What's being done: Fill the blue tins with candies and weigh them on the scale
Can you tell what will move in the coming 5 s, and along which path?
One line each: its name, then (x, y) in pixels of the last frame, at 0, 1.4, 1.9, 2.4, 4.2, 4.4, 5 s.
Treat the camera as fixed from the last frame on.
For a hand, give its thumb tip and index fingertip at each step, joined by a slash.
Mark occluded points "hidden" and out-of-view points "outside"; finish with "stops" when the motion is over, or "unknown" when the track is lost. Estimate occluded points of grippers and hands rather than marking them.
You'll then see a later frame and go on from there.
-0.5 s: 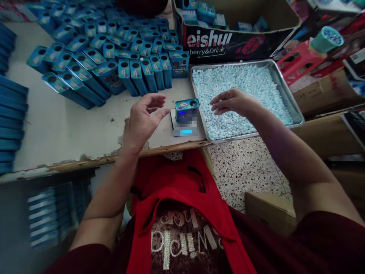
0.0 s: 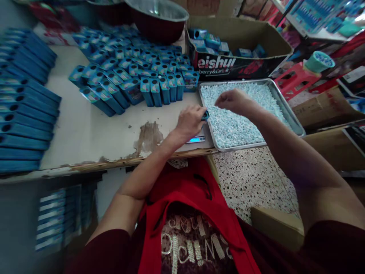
blue candy tin: (202, 116) hidden (50, 88) stops
blue candy tin: hidden (98, 100) (90, 95) (108, 118) (112, 121) stops
left hand: (204, 122)/(206, 110) (66, 60)/(63, 60) unknown
right hand: (211, 104)/(216, 105) (114, 110)/(98, 98) (97, 106)/(98, 104) (111, 127)/(113, 115) (216, 124)/(217, 122) (228, 112)/(230, 117) (237, 94)/(224, 107)

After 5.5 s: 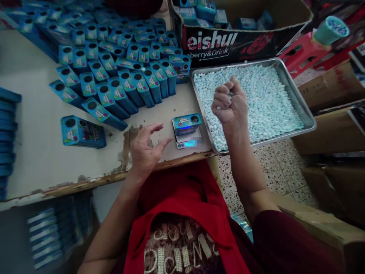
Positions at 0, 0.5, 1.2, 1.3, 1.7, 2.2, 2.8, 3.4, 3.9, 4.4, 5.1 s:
blue candy tin: (187, 124) (206, 106) (227, 82) (227, 95) (233, 96) (195, 103) (186, 123) (186, 123) (186, 123) (220, 94) (221, 94)
left hand: (172, 138)/(161, 125) (200, 106)/(202, 101) (221, 94)/(227, 96) (220, 91)/(227, 92) (225, 92)/(230, 94) (193, 111)/(181, 96) (153, 141)/(142, 130) (145, 147)/(135, 135) (161, 137)/(149, 123) (216, 108)/(227, 111) (215, 109)/(223, 110)
right hand: (229, 61)/(217, 89) (217, 80)/(216, 94) (223, 89)/(216, 93) (223, 88)/(214, 93) (221, 87)/(215, 94) (215, 98)/(217, 94) (216, 98)/(216, 93) (199, 97)/(204, 103) (201, 94)/(204, 102) (226, 98)/(222, 101) unknown

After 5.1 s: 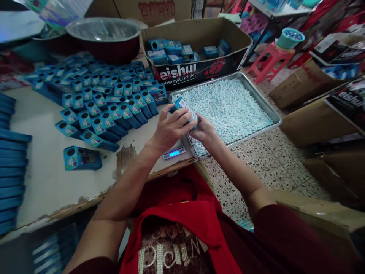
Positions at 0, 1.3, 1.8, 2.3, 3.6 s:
blue candy tin: (185, 111) (167, 137) (167, 137) (167, 137) (174, 129)
left hand: (186, 122)/(194, 121) (136, 155)/(120, 145) (142, 153)/(130, 142) (156, 145)/(147, 136) (170, 131)/(176, 123)

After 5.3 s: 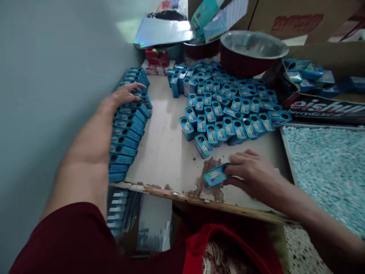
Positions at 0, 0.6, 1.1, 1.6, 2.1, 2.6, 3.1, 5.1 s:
blue candy tin: (143, 97) (157, 112) (157, 112) (157, 112) (157, 112) (157, 112) (157, 112) hidden
blue candy tin: (217, 177) (274, 179) (272, 177) (272, 177) (272, 177) (282, 178) (286, 170) (144, 104)
blue candy tin: (204, 146) (204, 146) (204, 146) (204, 146) (204, 146) (204, 146) (204, 146) (209, 166)
right hand: (220, 174)/(227, 180) (285, 184)/(286, 183) (293, 171)/(287, 157) (357, 164)/outside (357, 159)/(346, 170) (327, 166)/(318, 170) (299, 177)/(304, 174) (218, 161)/(224, 166)

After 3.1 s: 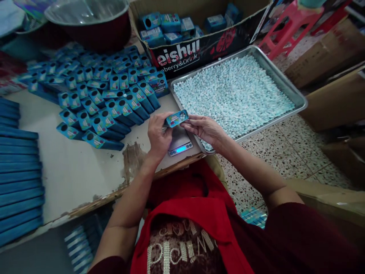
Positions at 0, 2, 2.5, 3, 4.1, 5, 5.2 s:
blue candy tin: (177, 119) (19, 132) hidden hidden hidden hidden hidden
blue candy tin: (103, 142) (129, 152) (182, 130) (178, 129) (176, 130) (191, 93) (190, 101)
left hand: (173, 123)/(173, 115) (27, 112)/(14, 119) unknown
right hand: (187, 120)/(186, 116) (122, 145)/(127, 147) (180, 132)/(181, 130) (201, 120)/(202, 108) (208, 102)/(212, 102) unknown

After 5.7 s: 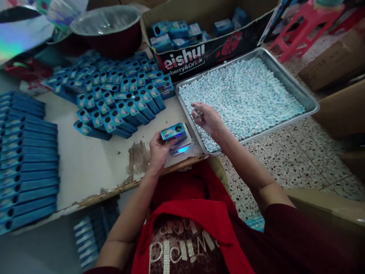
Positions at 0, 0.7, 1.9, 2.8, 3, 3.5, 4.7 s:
blue candy tin: (173, 134) (173, 135) (173, 135) (173, 135) (173, 135) (173, 135) (0, 101)
left hand: (178, 138)/(169, 132) (127, 164)/(117, 156) (130, 165)/(126, 156) (143, 158)/(138, 151) (143, 156)/(138, 148) (165, 143)/(158, 129) (6, 101)/outside
right hand: (191, 104)/(192, 106) (171, 124)/(177, 128) (197, 110)/(196, 104) (167, 112)/(176, 121) (195, 94)/(199, 98) (186, 100)/(187, 98) (82, 134)/(88, 127)

